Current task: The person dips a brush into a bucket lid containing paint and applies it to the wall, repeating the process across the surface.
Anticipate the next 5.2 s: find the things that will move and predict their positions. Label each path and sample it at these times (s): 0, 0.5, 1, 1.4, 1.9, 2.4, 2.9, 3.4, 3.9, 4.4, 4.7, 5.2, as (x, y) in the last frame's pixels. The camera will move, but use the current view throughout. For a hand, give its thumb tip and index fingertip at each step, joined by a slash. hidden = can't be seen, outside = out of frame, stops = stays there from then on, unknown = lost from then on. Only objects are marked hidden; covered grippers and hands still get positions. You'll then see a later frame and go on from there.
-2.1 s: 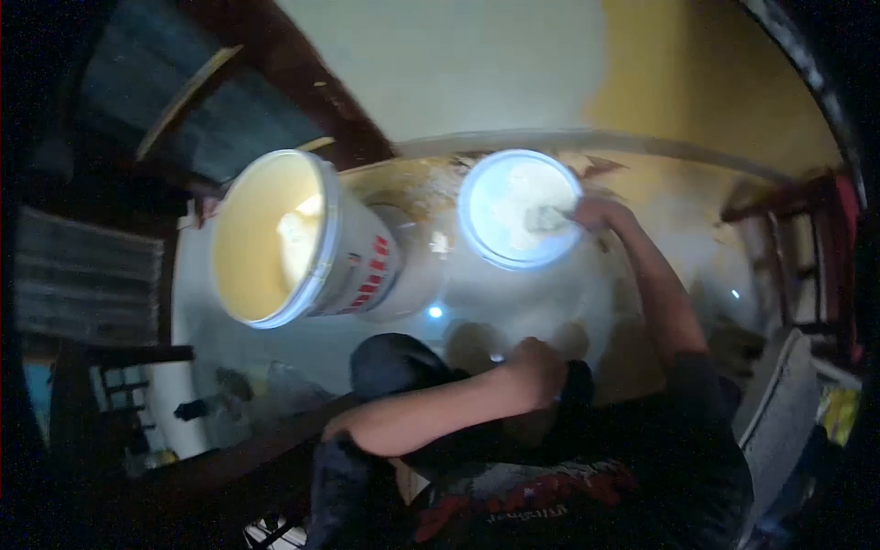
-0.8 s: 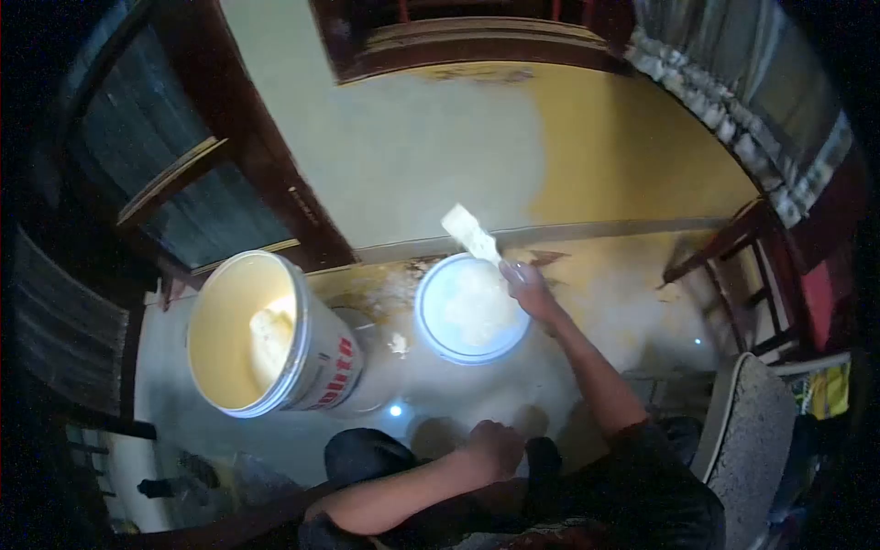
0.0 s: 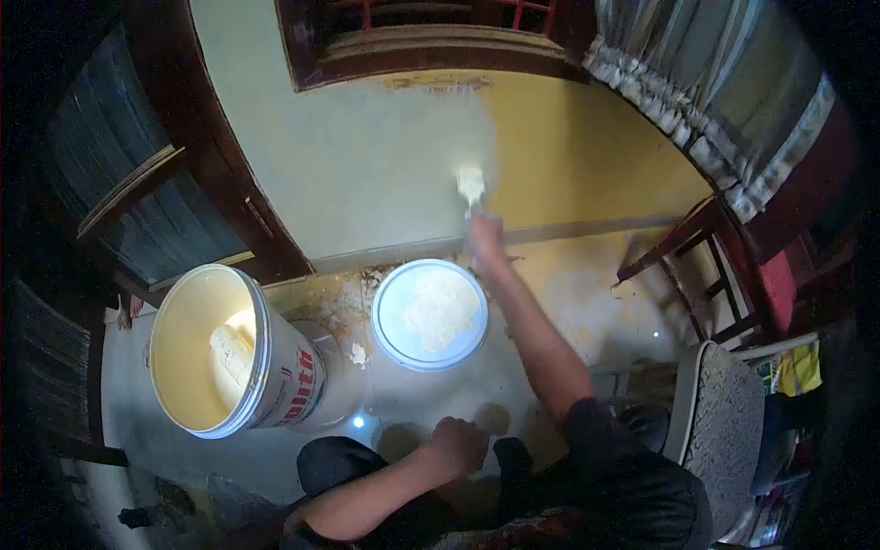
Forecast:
paint-covered paintbrush: (472, 188) (491, 227) (496, 147) (516, 135) (474, 266) (468, 331) (465, 332) (454, 177) (452, 151) (431, 131) (434, 116) (401, 148)
right hand: (475, 200)/(472, 211) (491, 238)/(488, 247) (505, 184)/(505, 190) (521, 166)/(515, 181) (487, 283)/(488, 295) (487, 331)/(500, 339) (486, 333)/(498, 344) (471, 214)/(471, 237) (460, 184)/(455, 206) (439, 172)/(433, 192) (439, 157)/(429, 182) (409, 170)/(405, 195)

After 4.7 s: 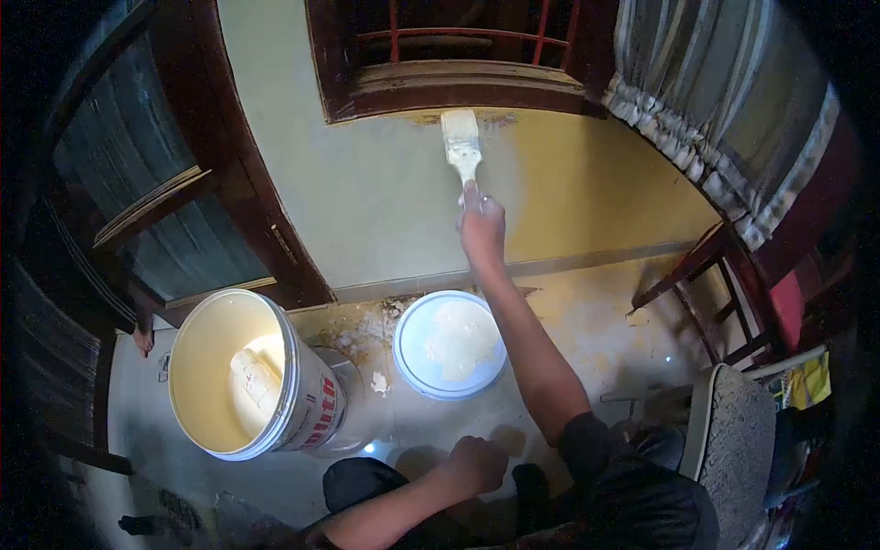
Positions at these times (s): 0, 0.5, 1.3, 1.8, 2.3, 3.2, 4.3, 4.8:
paint-covered paintbrush: (463, 154) (432, 185) (445, 153) (420, 186) (407, 153) (385, 166) (385, 157) (366, 180)
right hand: (469, 194)/(458, 218) (441, 207)/(435, 230) (453, 194)/(446, 215) (426, 208)/(419, 230) (416, 192)/(409, 216) (393, 198)/(389, 222) (391, 193)/(387, 218) (371, 206)/(368, 232)

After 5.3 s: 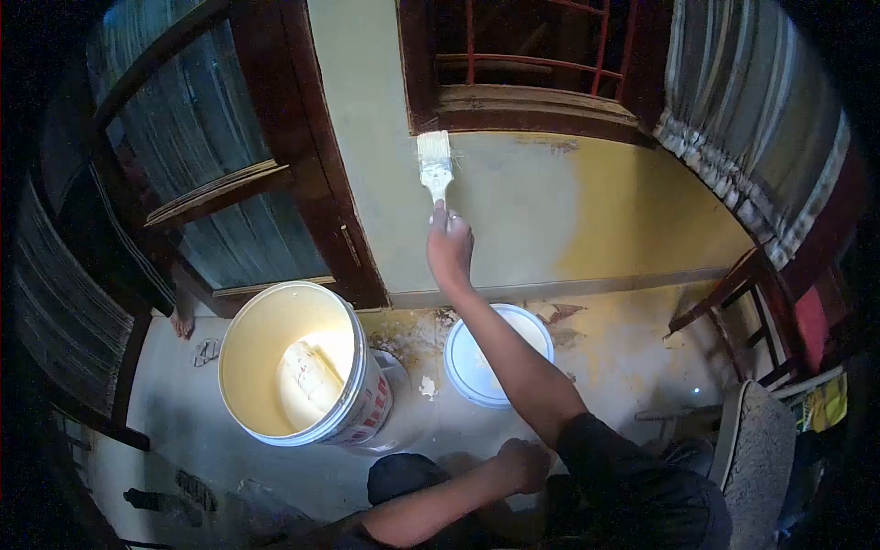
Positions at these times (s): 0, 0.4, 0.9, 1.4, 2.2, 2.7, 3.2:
paint-covered paintbrush: (436, 170) (429, 174) (423, 191) (425, 173) (431, 179) (495, 189) (524, 191)
right hand: (442, 208)/(435, 233) (434, 206)/(429, 230) (427, 216)/(421, 238) (427, 206)/(419, 229) (436, 211)/(428, 234) (502, 222)/(495, 238) (529, 227)/(523, 240)

